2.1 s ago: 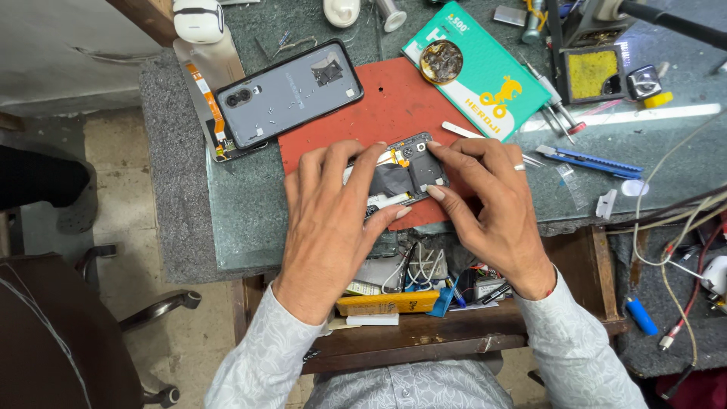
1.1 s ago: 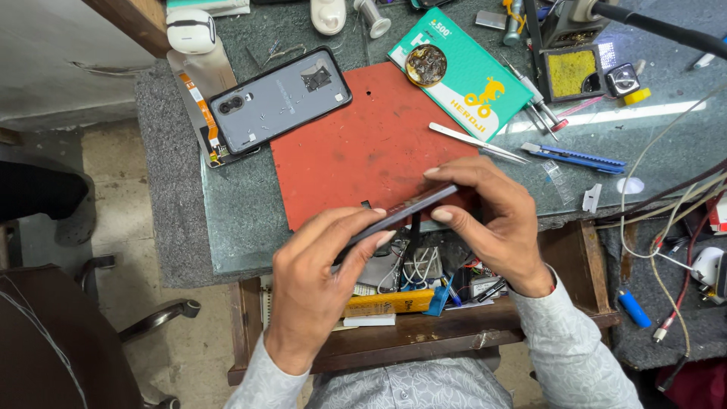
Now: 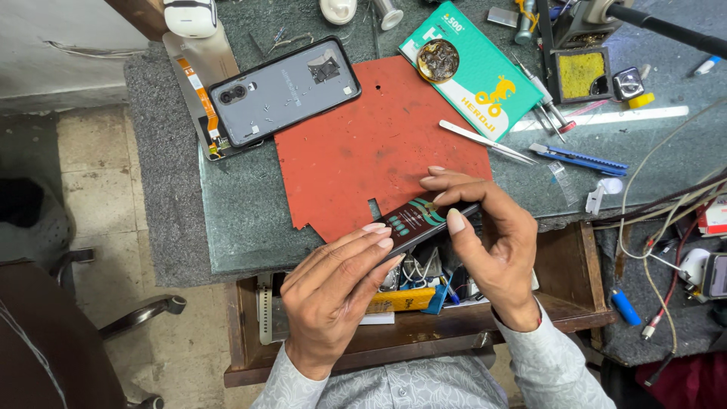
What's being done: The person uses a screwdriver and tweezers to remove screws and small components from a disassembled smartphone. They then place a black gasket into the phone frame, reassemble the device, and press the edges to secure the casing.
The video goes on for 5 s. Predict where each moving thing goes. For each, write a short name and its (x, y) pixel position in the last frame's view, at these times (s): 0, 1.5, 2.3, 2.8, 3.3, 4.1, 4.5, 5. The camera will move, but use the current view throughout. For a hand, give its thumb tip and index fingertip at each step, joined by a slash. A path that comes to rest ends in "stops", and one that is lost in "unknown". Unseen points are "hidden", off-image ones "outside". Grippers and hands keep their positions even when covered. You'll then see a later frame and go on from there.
smartphone without back cover: (411, 227) (412, 223) (411, 222) (411, 223) (412, 219) (432, 197) (441, 165) (388, 204)
left hand: (392, 260)/(385, 240) (392, 258)/(388, 239) (392, 259)/(387, 240) (392, 260)/(388, 241) (387, 251)/(382, 229) (417, 246)/(412, 227) (461, 255)/(441, 210) (389, 207)/(381, 188)
right hand: (452, 215)/(442, 202) (456, 222)/(441, 206) (453, 222)/(441, 205) (453, 223)/(442, 203) (459, 235)/(455, 228) (433, 238)/(464, 164) (452, 186)/(467, 126) (444, 215)/(405, 180)

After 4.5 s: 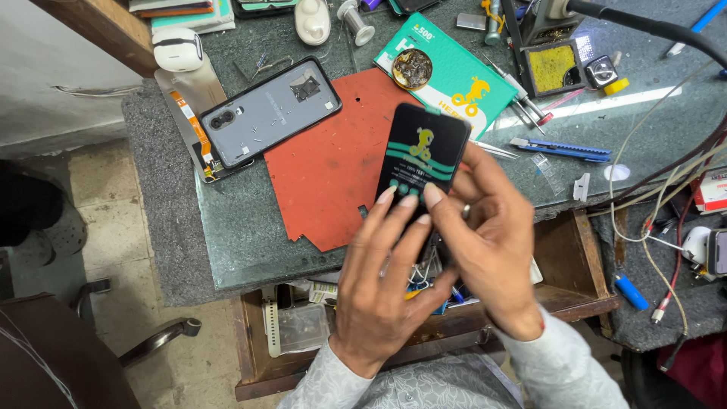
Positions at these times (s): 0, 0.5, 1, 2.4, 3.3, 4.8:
smartphone without back cover: (416, 170) (368, 212) (374, 210) (377, 210) (374, 199) (385, 204)
left hand: (445, 255)/(419, 213) (369, 214)/(361, 197) (359, 218)/(358, 206) (358, 215)/(360, 207) (358, 207)/(359, 194) (374, 201)/(369, 193)
right hand: (428, 189)/(437, 132) (423, 217)/(382, 187) (389, 216)/(385, 198) (385, 223)/(386, 210) (411, 198)/(385, 185) (406, 216)/(407, 202)

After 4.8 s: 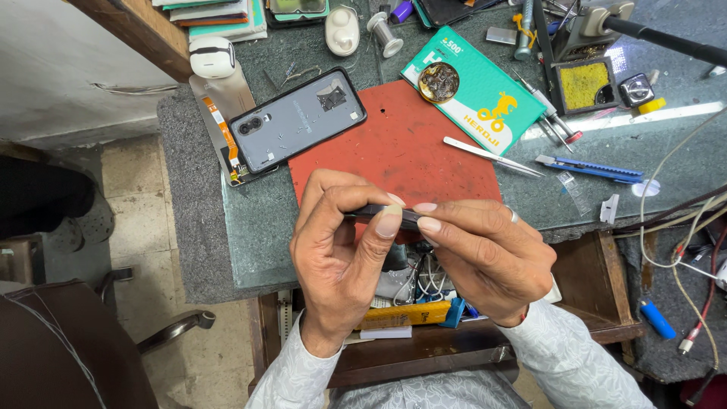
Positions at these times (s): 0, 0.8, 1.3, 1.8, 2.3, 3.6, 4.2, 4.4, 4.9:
smartphone without back cover: (407, 218) (414, 225) (427, 232) (421, 205) (425, 202) (470, 205) (466, 220) (464, 223) (450, 207)
left hand: (396, 216)/(391, 207) (403, 224)/(398, 212) (425, 233)/(414, 222) (461, 237)/(376, 144) (466, 227)/(369, 135) (452, 212)/(457, 194) (451, 231)/(448, 204) (449, 233)/(448, 211) (419, 217)/(424, 179)
right hand: (427, 231)/(429, 218) (430, 241)/(428, 228) (450, 241)/(447, 219) (472, 217)/(473, 193) (484, 219)/(488, 197) (517, 216)/(495, 183) (491, 224)/(494, 198) (490, 227)/(486, 204) (501, 207)/(505, 184)

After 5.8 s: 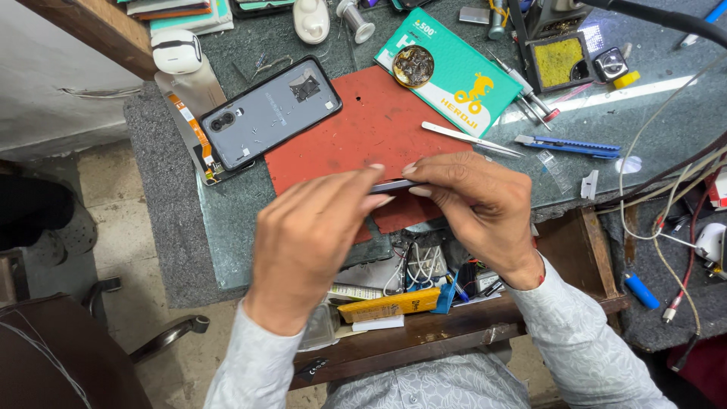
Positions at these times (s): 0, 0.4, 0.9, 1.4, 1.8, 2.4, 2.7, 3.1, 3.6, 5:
smartphone without back cover: (393, 186) (374, 188) (367, 188) (421, 198) (436, 203) (391, 188) (382, 188) (381, 193) (360, 194) (328, 185)
blue utility knife: (570, 147) (570, 147) (570, 147) (570, 147) (570, 147) (570, 147) (570, 140) (507, 146) hidden hidden
left hand: (372, 204)/(370, 172) (323, 206)/(327, 182) (313, 204)/(314, 175) (373, 225)/(387, 181) (378, 216)/(381, 177) (363, 196)/(355, 179) (361, 195)/(346, 181) (353, 201)/(341, 187) (346, 199)/(339, 184) (332, 189)/(327, 177)
right hand: (427, 183)/(415, 170) (424, 182)/(416, 170) (429, 181)/(425, 166) (441, 209)/(454, 170) (474, 206)/(499, 190) (553, 150)/(552, 146) (563, 150)/(573, 141) (543, 158)/(527, 129) (409, 209)/(364, 182) (352, 201)/(334, 181)

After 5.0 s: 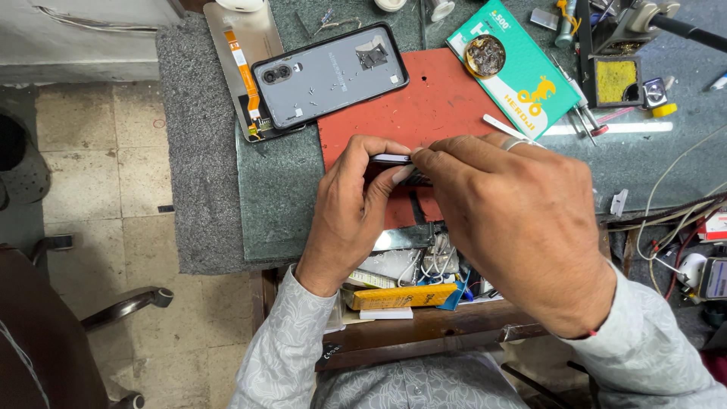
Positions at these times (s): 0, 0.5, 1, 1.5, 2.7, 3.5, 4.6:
smartphone without back cover: (407, 161) (408, 164) (450, 169) (436, 170) (422, 169) (412, 172) (406, 174)
blue utility knife: hidden hidden hidden hidden hidden (487, 168) (473, 127)
left hand: (402, 166)/(398, 152) (404, 168)/(398, 155) (404, 170)/(398, 157) (405, 170)/(400, 156) (397, 174)/(403, 157) (396, 181)/(401, 162) (398, 189)/(401, 168)
right hand: (441, 181)/(424, 158) (433, 194)/(420, 154) (430, 193)/(419, 159) (459, 161)/(454, 138) (457, 186)/(442, 157) (435, 179)/(429, 158) (427, 182)/(425, 171)

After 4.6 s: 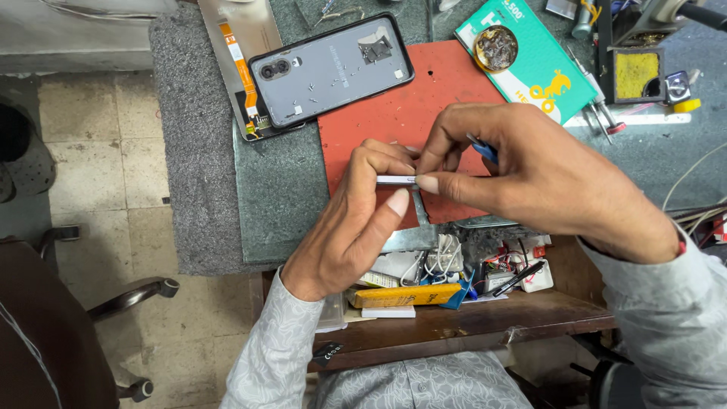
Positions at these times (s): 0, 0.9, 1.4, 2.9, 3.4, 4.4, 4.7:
blue utility knife: (484, 150) (476, 138) (474, 139) (480, 176) hidden hidden hidden
left hand: (401, 195)/(404, 172) (389, 190)/(400, 170) (388, 185)/(399, 172) (374, 182)/(385, 166) (379, 183)/(388, 165) (377, 187)/(388, 171) (382, 194)/(388, 173)
right hand: (431, 189)/(429, 176) (424, 187)/(426, 177) (421, 189)/(427, 179) (429, 194)/(435, 175) (454, 208)/(427, 179) (450, 218)/(429, 199) (460, 207)/(436, 178)

